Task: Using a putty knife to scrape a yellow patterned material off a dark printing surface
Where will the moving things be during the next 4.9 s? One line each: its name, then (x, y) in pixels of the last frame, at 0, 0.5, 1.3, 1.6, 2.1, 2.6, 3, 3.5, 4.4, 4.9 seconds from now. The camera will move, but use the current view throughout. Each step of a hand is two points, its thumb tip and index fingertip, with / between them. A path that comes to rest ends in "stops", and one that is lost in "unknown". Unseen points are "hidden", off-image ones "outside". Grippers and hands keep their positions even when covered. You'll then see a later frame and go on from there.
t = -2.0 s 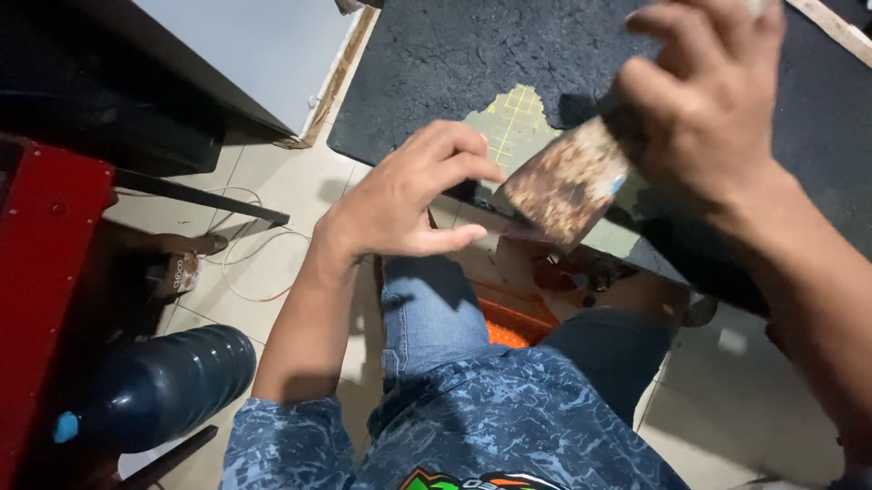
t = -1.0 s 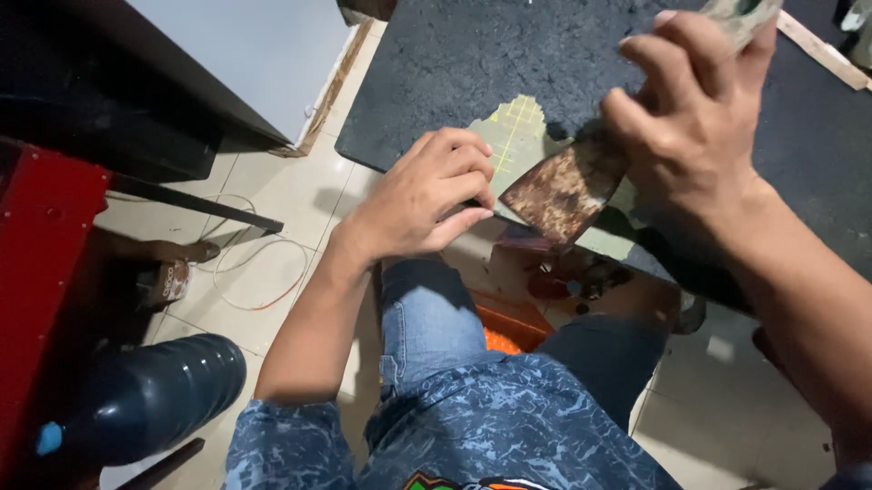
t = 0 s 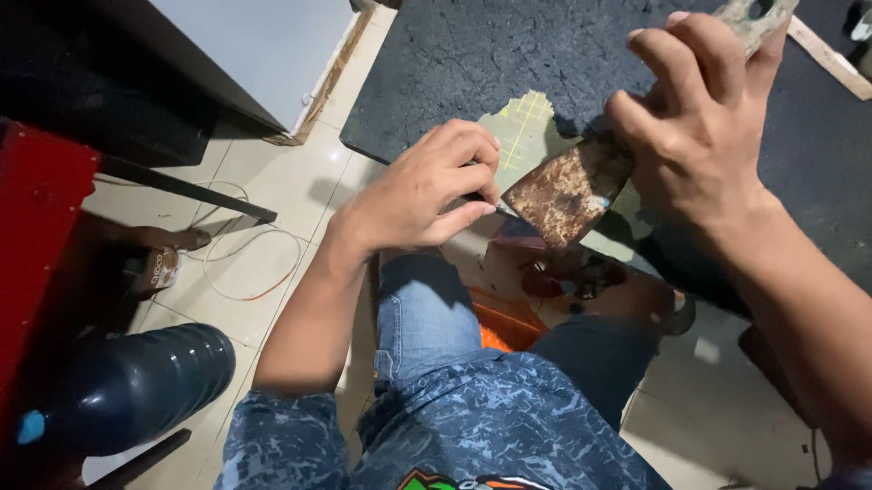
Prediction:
rusty putty knife: (605, 165) (600, 168) (699, 169) (602, 290) (601, 238) (576, 233) (583, 233) (584, 232) (614, 227) (583, 232)
left hand: (497, 206)/(489, 201) (496, 207)/(489, 201) (495, 213)/(497, 204) (504, 212)/(505, 204) (506, 203)/(497, 197) (506, 204)/(499, 194) (504, 201)/(498, 193) (500, 200)/(492, 196) (490, 196)/(515, 179) (496, 206)/(493, 199)
right hand: (650, 84)/(630, 101) (639, 90)/(625, 109) (755, 209)/(751, 155) (649, 337)/(614, 279) (654, 300)/(613, 232) (610, 328)/(592, 228) (624, 314)/(620, 246) (620, 301)/(603, 226) (648, 276)/(641, 214) (652, 290)/(601, 223)

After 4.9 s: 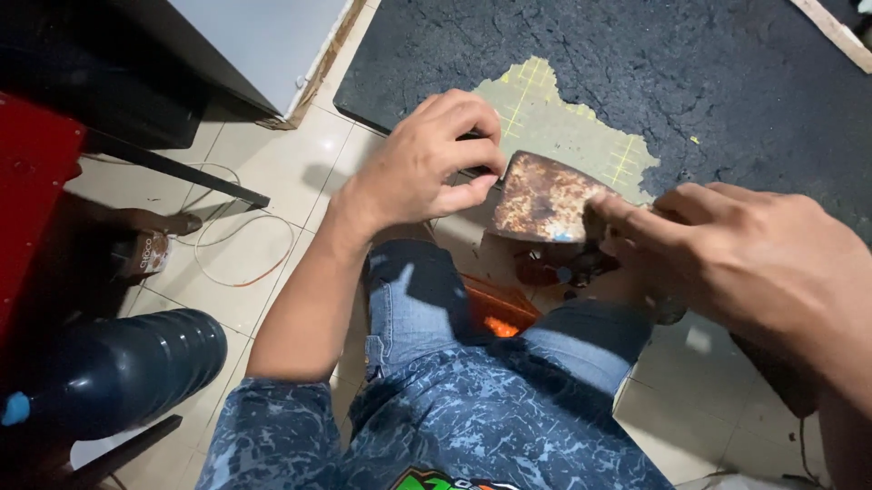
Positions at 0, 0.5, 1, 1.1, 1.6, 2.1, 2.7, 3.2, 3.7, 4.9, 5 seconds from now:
rusty putty knife: (583, 206) (583, 202) (584, 193) (581, 197) (614, 206) (589, 233) (582, 229) (581, 225) (583, 223) (563, 215) (566, 215)
right hand: (652, 264)/(602, 196) (625, 259)/(597, 186) (617, 249)/(601, 188) (614, 254)/(606, 196) (651, 255)/(640, 185) (644, 288)/(605, 213) (636, 283)/(599, 217) (622, 279)/(598, 213) (622, 277)/(598, 208) (646, 248)/(575, 196) (640, 252)/(583, 193)

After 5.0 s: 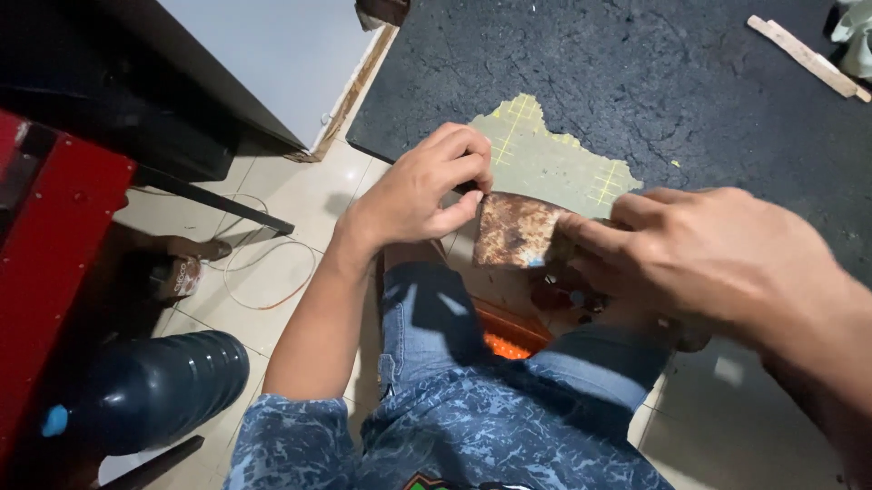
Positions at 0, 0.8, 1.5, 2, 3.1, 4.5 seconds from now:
rusty putty knife: (553, 234) (567, 236) (557, 224) (559, 221) (554, 215) (586, 131)
left hand: (476, 193)/(481, 188) (474, 197)/(471, 193) (479, 201)/(461, 200) (480, 200)/(463, 200) (482, 203)/(472, 199) (479, 188)/(479, 190)
right hand: (623, 268)/(569, 214) (632, 287)/(578, 221) (599, 260)/(572, 202) (608, 265)/(576, 208) (607, 263)/(584, 216) (589, 174)/(568, 85)

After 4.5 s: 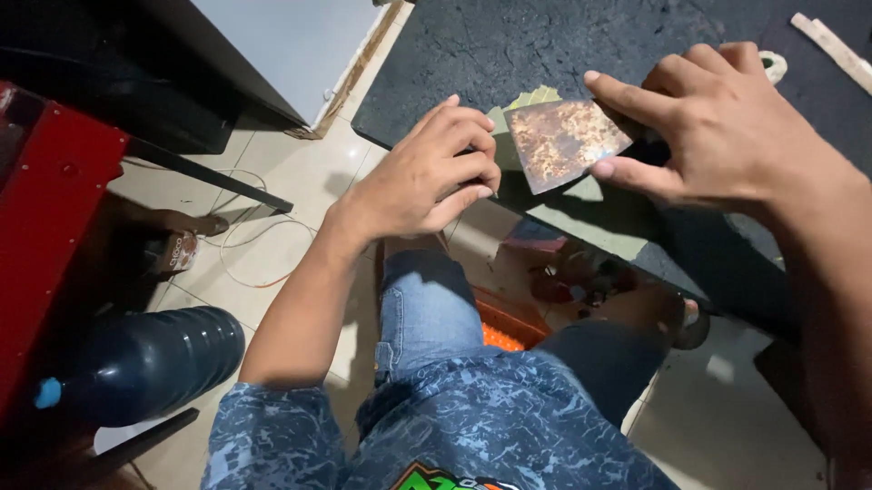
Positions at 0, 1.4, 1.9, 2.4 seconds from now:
rusty putty knife: (606, 131) (582, 193) (588, 183) (576, 199)
right hand: (606, 176)/(590, 79) (598, 160)/(627, 148) (607, 162)/(633, 146) (590, 168)/(633, 156)

